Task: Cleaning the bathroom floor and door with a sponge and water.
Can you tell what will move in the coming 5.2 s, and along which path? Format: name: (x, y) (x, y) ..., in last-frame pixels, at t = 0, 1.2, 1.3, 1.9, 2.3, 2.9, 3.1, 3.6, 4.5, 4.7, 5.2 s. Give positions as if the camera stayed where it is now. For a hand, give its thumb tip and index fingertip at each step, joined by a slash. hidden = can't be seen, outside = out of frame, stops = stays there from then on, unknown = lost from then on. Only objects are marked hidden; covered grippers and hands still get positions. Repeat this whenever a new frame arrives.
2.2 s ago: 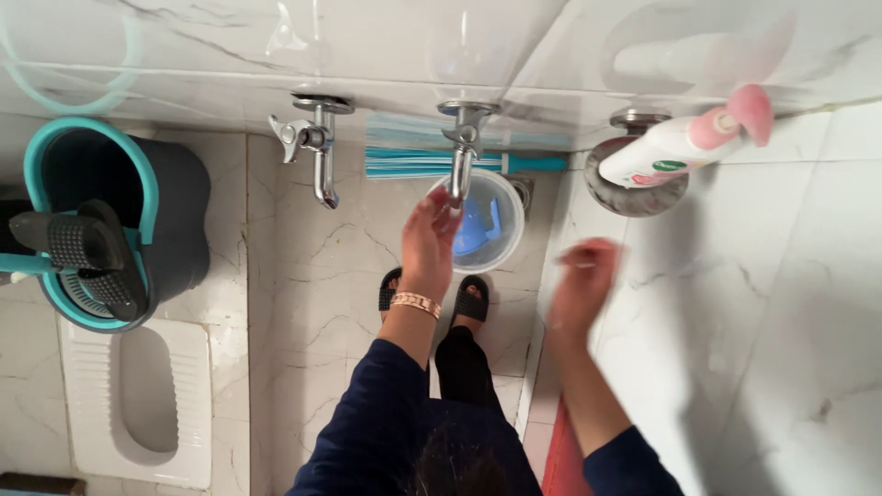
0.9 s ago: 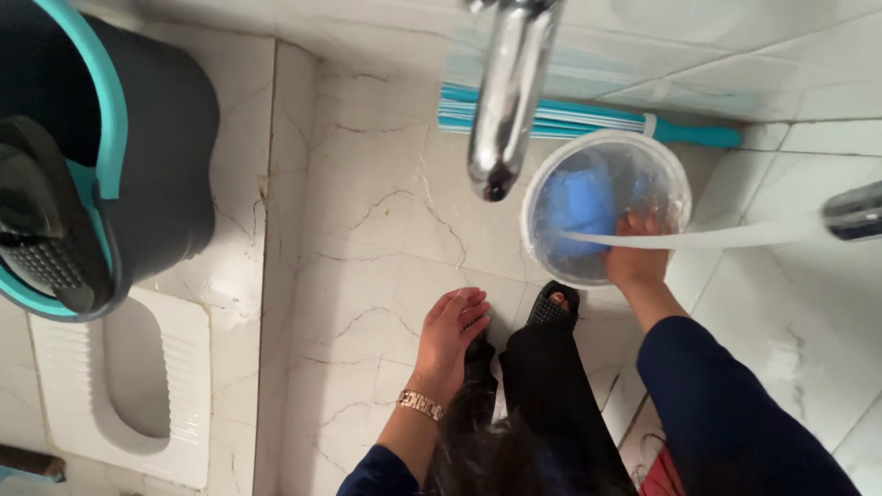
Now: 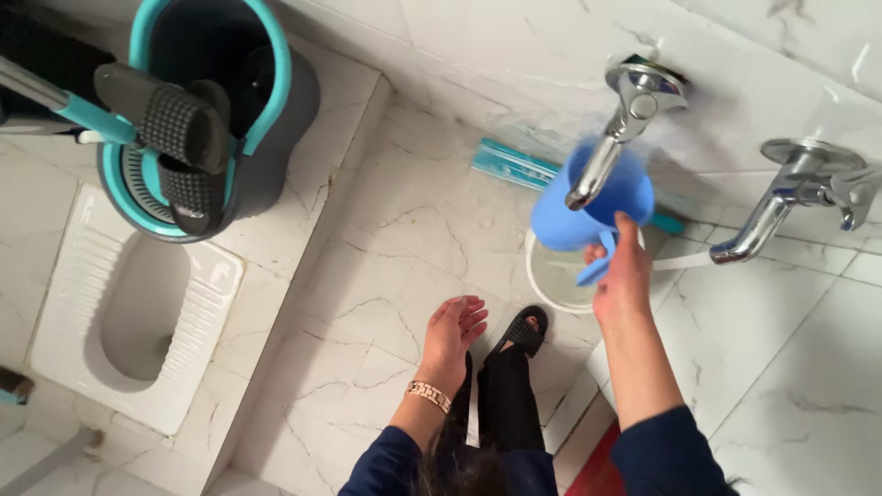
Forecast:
blue plastic mug: (593, 200) (527, 271) (513, 291) (447, 324) (587, 252) (578, 259) (567, 272) (310, 295) (233, 385) (236, 388) (425, 319)
left hand: (461, 300)/(474, 300) (398, 313)/(411, 311) (399, 314)/(413, 312) (401, 347)/(406, 347) (419, 321)/(428, 322) (431, 327)/(441, 328) (413, 335)/(423, 333) (352, 352)/(362, 348) (292, 420)/(298, 414) (295, 416)/(306, 412) (328, 362)/(336, 358)
right hand: (622, 216)/(606, 233) (544, 279)/(543, 288) (521, 297)/(527, 304) (412, 362)/(425, 354) (561, 290)/(580, 268) (594, 265)/(596, 262) (589, 288)/(589, 281) (330, 298)/(355, 296) (240, 416)/(259, 388) (245, 439)/(255, 410) unknown

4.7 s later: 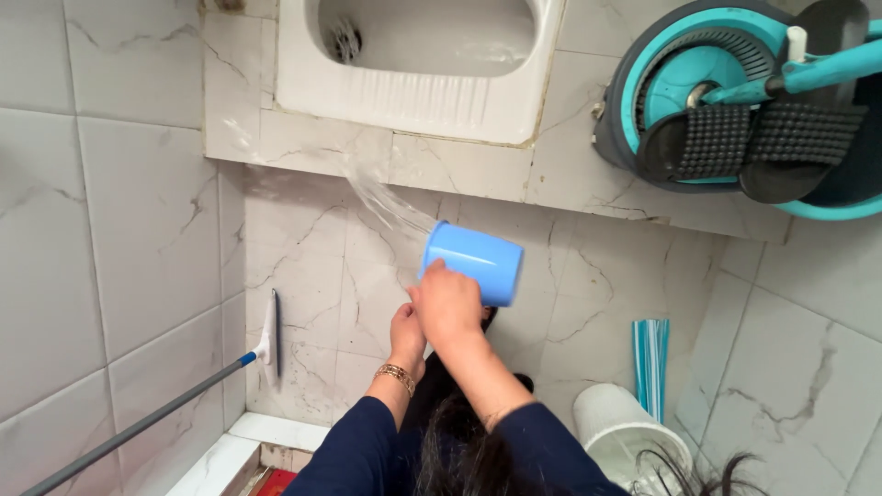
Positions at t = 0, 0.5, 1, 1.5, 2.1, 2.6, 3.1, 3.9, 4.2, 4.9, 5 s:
blue plastic mug: (473, 265) (561, 384) (615, 457) (626, 450) (526, 465) (391, 479) (279, 475) (215, 421) (254, 404) outside outside
left hand: (424, 301)/(431, 309) (501, 320)/(507, 325) (519, 364)/(521, 372) (539, 392)/(540, 400) (554, 435)/(549, 440) (496, 465)/(489, 466) (427, 470)/(419, 469) (356, 486)/(348, 484) (370, 470)/(367, 462) (402, 461)/(403, 448) (410, 468)/(409, 454)

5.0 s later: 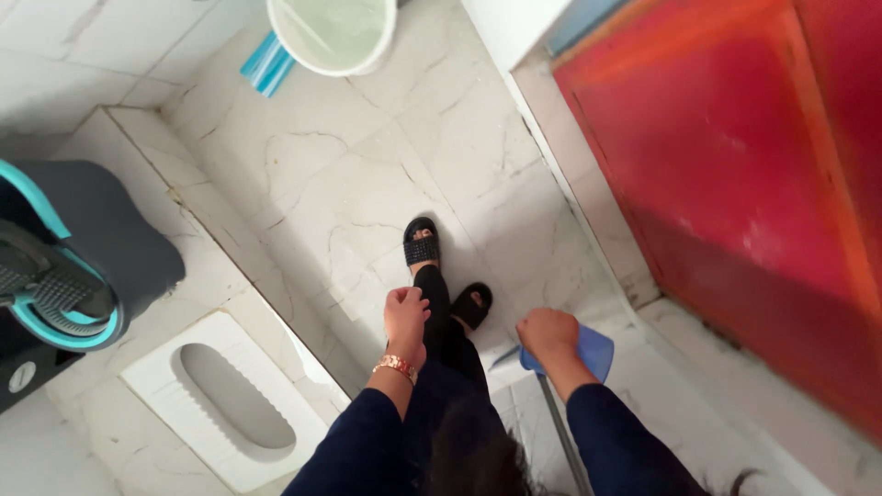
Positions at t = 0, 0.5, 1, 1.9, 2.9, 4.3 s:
blue plastic mug: (582, 353) (476, 184) (352, 17) (351, 7) (321, 200) (283, 69)
white plastic bucket: (332, 26) (332, 26) (332, 26) (332, 26) (332, 26) (338, 58)
left hand: (416, 287)/(415, 288) (363, 226)/(373, 228) (342, 190)/(352, 187) (384, 217)/(389, 213) (331, 210)/(339, 199) (287, 94)/(293, 99)
right hand: (525, 323)/(534, 330) (450, 206)/(473, 202) (360, 61)/(358, 37) (360, 5)/(358, 4) (339, 111)/(323, 81) (262, 10)/(258, 9)

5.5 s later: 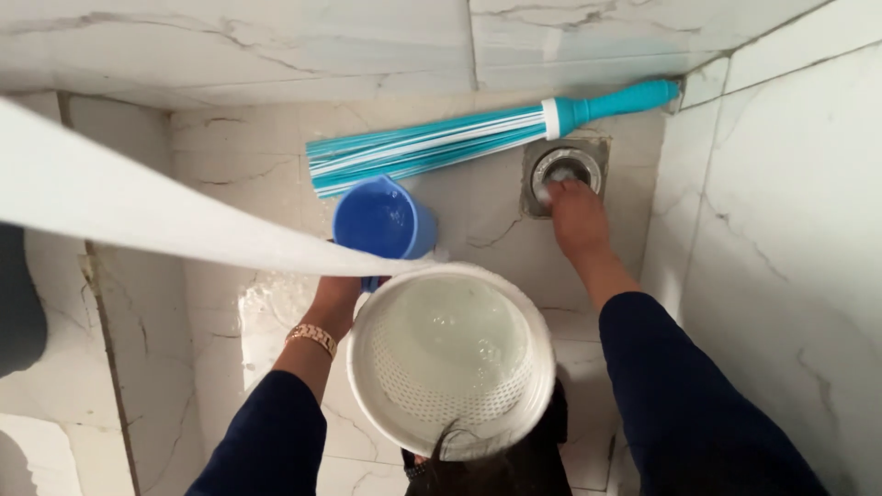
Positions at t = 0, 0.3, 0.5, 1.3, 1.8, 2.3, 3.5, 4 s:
blue plastic mug: (382, 225) (389, 235) (391, 237) (397, 250) stops
teal and white stick broom: (493, 132) (493, 132) (497, 132) (467, 201) (451, 184) stops
small clump of hair and debris: (561, 178) (558, 177) (564, 180) (564, 180) (564, 180) (566, 178) (639, 282) outside
left hand: (366, 247)/(370, 249) (363, 259)/(374, 263) (360, 274)/(367, 278) (516, 369)/(492, 339) (540, 368)/(531, 352) (547, 341)/(545, 328) (509, 482)/(498, 472) outside
right hand: (557, 202)/(554, 195) (569, 177)/(566, 170) (597, 120)/(597, 115) (550, 262)/(575, 237) (596, 180)/(596, 186) (556, 210)/(557, 186) (647, 274)/(650, 268) outside/(477, 495)

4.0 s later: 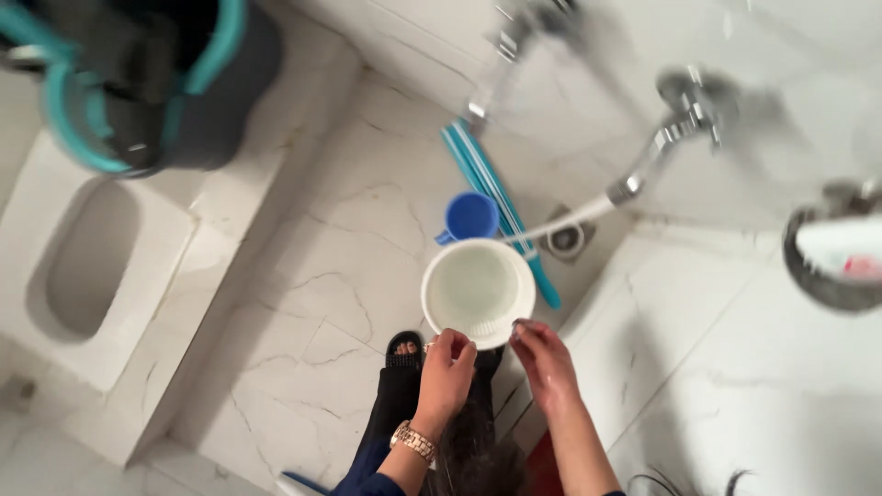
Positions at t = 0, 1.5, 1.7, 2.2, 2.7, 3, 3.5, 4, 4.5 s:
small clump of hair and debris: (518, 328) outside hidden hidden hidden hidden hidden hidden hidden
left hand: (470, 346)/(465, 347) outside outside outside outside outside outside (189, 194)/(189, 202) (417, 252)/(426, 257)
right hand: (521, 328)/(520, 322) outside outside outside outside outside outside (481, 269)/(463, 272) (576, 176)/(561, 186)

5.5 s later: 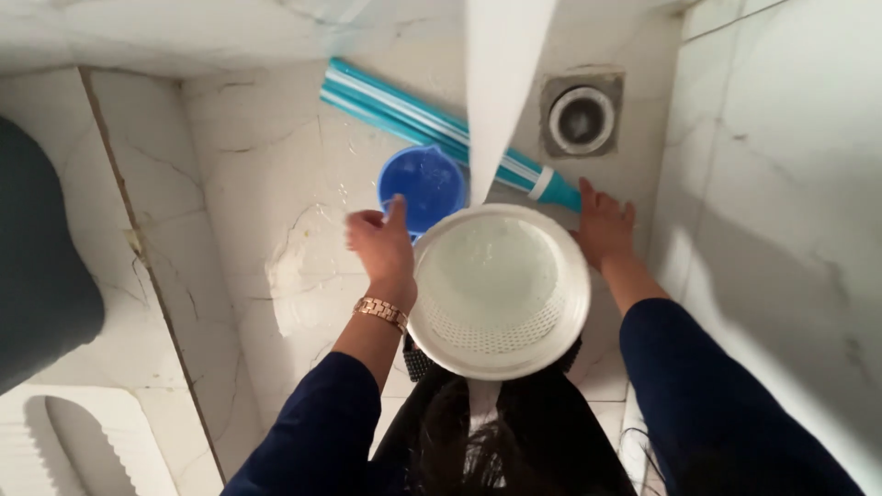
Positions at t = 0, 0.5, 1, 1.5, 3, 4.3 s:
teal and white stick broom: (462, 149) (565, 184) (651, 251) (634, 251) (626, 269) (628, 381)
left hand: (395, 194)/(389, 212) (426, 289)/(396, 282) (500, 395)/(475, 381) (557, 422)/(563, 415) (456, 368)/(448, 382) (472, 358)/(475, 345)
right hand: (570, 228)/(585, 180) (651, 341)/(666, 318) (640, 362)/(663, 365) (624, 363)/(650, 361) (606, 370)/(614, 378) (604, 485)/(612, 490)

